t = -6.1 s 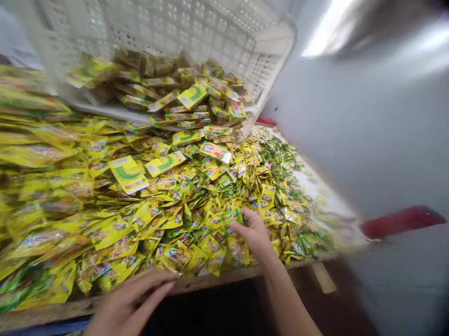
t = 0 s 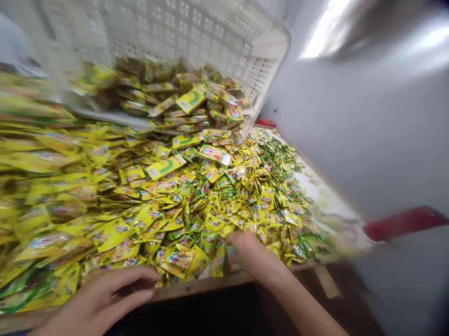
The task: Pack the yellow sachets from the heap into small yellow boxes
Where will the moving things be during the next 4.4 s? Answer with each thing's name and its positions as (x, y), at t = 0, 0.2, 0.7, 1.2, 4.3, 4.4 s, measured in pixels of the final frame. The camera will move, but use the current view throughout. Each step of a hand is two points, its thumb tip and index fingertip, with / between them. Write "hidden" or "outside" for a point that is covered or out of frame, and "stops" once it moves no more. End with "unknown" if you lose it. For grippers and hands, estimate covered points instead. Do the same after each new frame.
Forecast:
small yellow box: (166, 166) (166, 166) (168, 160) (209, 254) hidden hidden
bunch of green and yellow sachets: hidden hidden (257, 240) (216, 244) hidden hidden
right hand: (236, 257)/(229, 247) (237, 259)/(232, 257) (251, 242)/(251, 245) (223, 250)/(218, 251) (219, 239)/(216, 234) unknown

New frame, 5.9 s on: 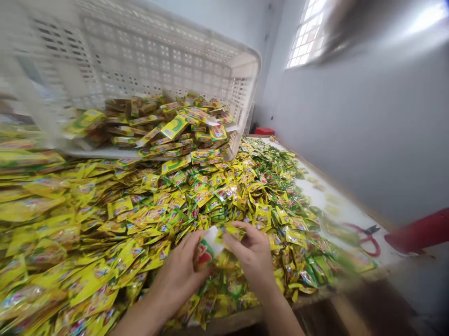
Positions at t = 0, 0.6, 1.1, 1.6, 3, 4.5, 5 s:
small yellow box: (206, 250) (194, 287) (187, 296) (187, 295) (185, 307) (190, 304) hidden
bunch of yellow sachets: (232, 231) (207, 272) hidden hidden hidden hidden hidden
left hand: (205, 256)/(209, 232) (202, 295)/(202, 286) (194, 302)/(198, 277) (194, 302)/(198, 276) (183, 305)/(189, 288) unknown
right hand: (229, 238)/(230, 231) (203, 284)/(199, 277) (181, 294)/(185, 291) (189, 298)/(188, 299) (191, 294)/(189, 293) (192, 326)/(190, 312) (325, 273)/(326, 264)

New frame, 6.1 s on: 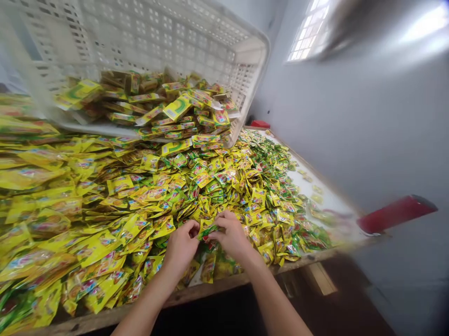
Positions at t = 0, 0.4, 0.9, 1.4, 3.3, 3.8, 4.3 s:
small yellow box: (177, 147) (177, 147) (179, 144) (199, 220) (197, 260) (189, 270) (198, 264)
bunch of green sachets: (208, 231) (208, 231) (220, 231) (236, 205) hidden hidden hidden
left hand: (199, 236)/(202, 234) (211, 238)/(213, 234) (186, 153)/(189, 150) (192, 214)/(192, 205) (186, 270)/(196, 271) (189, 251)/(193, 245) (193, 252)/(199, 251)
right hand: (211, 232)/(213, 232) (215, 236)/(215, 238) (220, 232)/(220, 237) (233, 209)/(232, 205) unknown

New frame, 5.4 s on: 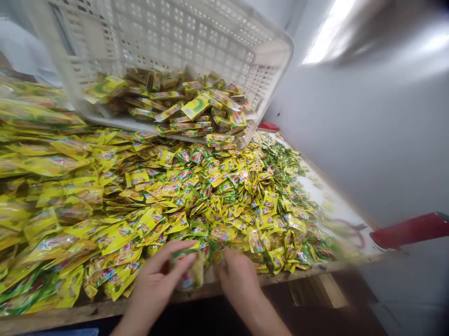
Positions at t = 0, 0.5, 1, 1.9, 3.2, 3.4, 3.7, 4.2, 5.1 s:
small yellow box: hidden hidden hidden (201, 201) (202, 261) (197, 262) (200, 265) stops
bunch of yellow sachets: hidden hidden (209, 219) (232, 215) hidden hidden hidden hidden hidden
right hand: (227, 264)/(224, 262) (199, 228)/(202, 226) (205, 243)/(200, 240) (229, 216)/(230, 212) (206, 254)/(207, 257) (205, 256)/(201, 257) (206, 263)/(207, 261) (200, 279)/(204, 274) (211, 252)/(207, 251)

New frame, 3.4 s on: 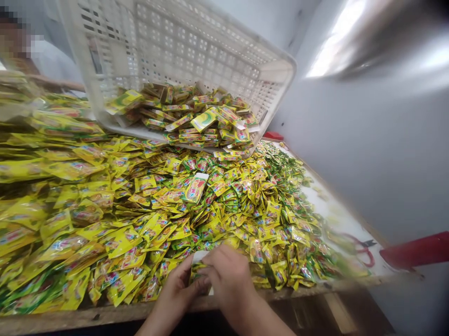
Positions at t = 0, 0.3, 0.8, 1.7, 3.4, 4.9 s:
small yellow box: (200, 271) (203, 273) (206, 278) (206, 275) hidden hidden
bunch of yellow and green sachets: hidden hidden hidden hidden (240, 227) (224, 254)
left hand: (212, 276)/(214, 256) (215, 282)/(216, 261) (217, 283)/(219, 271) (203, 266)/(205, 258) (163, 295)/(166, 285) (219, 255)/(218, 246)
right hand: (208, 265)/(204, 265) (209, 272)/(210, 270) (203, 288)/(207, 284) (214, 261)/(210, 259) (232, 232)/(234, 220) (228, 252)/(227, 251)

